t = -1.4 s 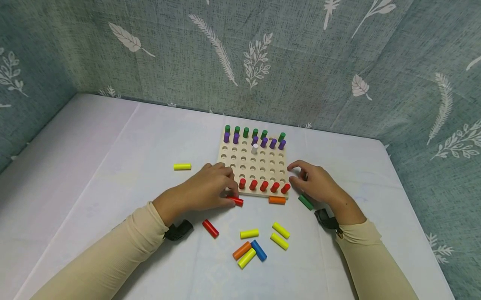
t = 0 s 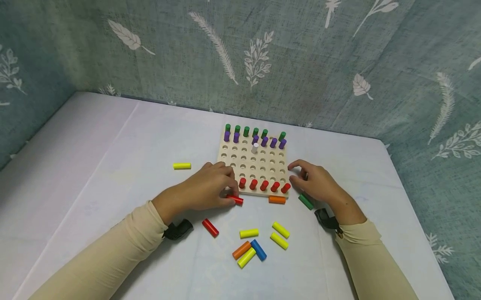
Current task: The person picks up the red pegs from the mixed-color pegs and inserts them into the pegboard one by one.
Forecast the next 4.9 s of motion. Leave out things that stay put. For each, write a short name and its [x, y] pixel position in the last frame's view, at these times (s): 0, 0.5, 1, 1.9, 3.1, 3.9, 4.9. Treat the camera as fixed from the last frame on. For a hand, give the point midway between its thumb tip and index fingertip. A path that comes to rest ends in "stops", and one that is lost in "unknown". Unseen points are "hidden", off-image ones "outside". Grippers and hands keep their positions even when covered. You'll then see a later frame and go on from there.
red cylindrical peg: [235, 200] [234, 199] [233, 198] [233, 197] [233, 197] [237, 194] [239, 187]
left hand: [229, 202] [228, 201] [228, 200] [227, 200] [228, 199] [231, 196] [233, 190]

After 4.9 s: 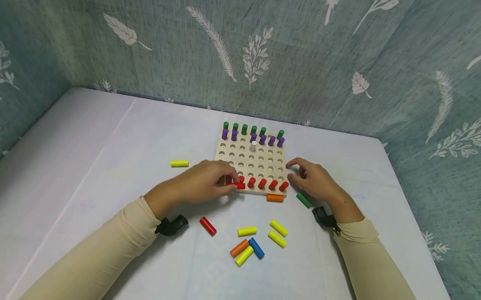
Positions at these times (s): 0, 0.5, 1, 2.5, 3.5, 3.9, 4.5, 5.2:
red cylindrical peg: [238, 186] [238, 183] [234, 177] [231, 178] stops
left hand: [231, 188] [231, 186] [227, 181] [225, 182] [223, 182] [215, 218] [207, 230] [207, 229]

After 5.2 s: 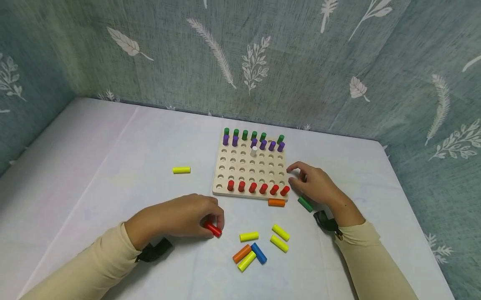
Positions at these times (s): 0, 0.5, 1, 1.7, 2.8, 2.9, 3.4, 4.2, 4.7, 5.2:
red cylindrical peg: [213, 229] [215, 224] [220, 214] [221, 211] stops
left hand: [210, 233] [213, 227] [217, 220] [219, 217] stops

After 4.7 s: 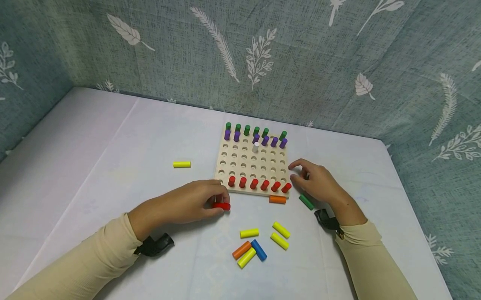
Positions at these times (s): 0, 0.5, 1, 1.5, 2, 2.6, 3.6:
red cylindrical peg: [222, 206] [222, 205] [221, 203] [221, 194] [219, 178] stops
left hand: [220, 211] [220, 210] [219, 207] [216, 198] [216, 182] stops

